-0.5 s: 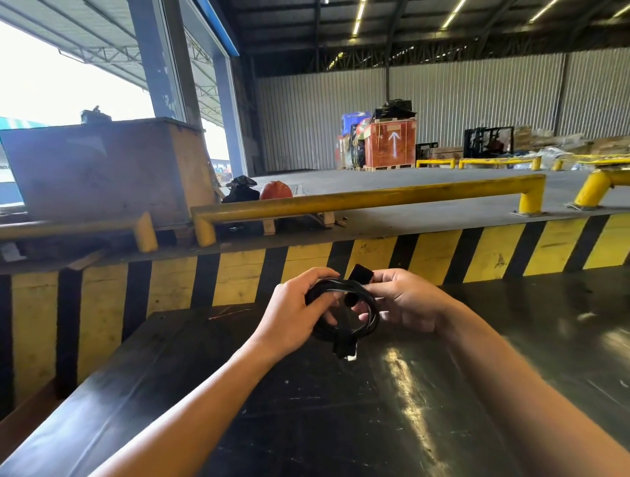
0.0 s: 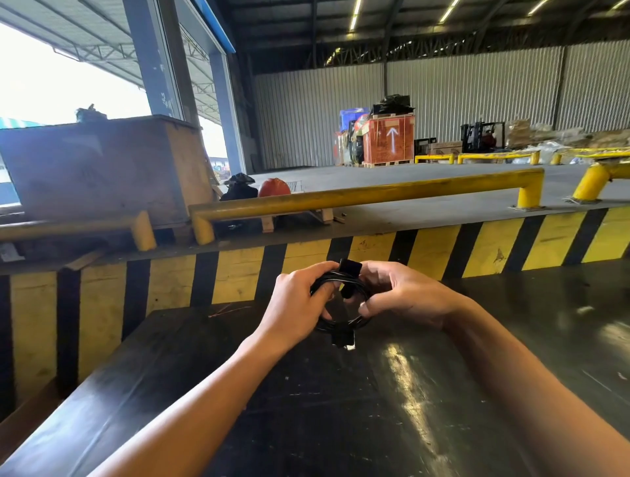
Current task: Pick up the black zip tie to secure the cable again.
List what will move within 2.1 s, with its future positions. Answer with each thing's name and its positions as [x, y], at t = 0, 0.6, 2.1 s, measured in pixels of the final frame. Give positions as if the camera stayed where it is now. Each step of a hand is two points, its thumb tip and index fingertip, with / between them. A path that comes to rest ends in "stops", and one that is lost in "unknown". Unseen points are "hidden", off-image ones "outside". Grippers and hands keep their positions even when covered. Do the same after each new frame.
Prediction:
coiled black cable: [341, 303] [346, 308] outside
left hand: [332, 282]/[341, 259] [337, 285]/[343, 269] outside/[307, 470]
right hand: [353, 307]/[340, 278] [346, 273]/[341, 275] outside

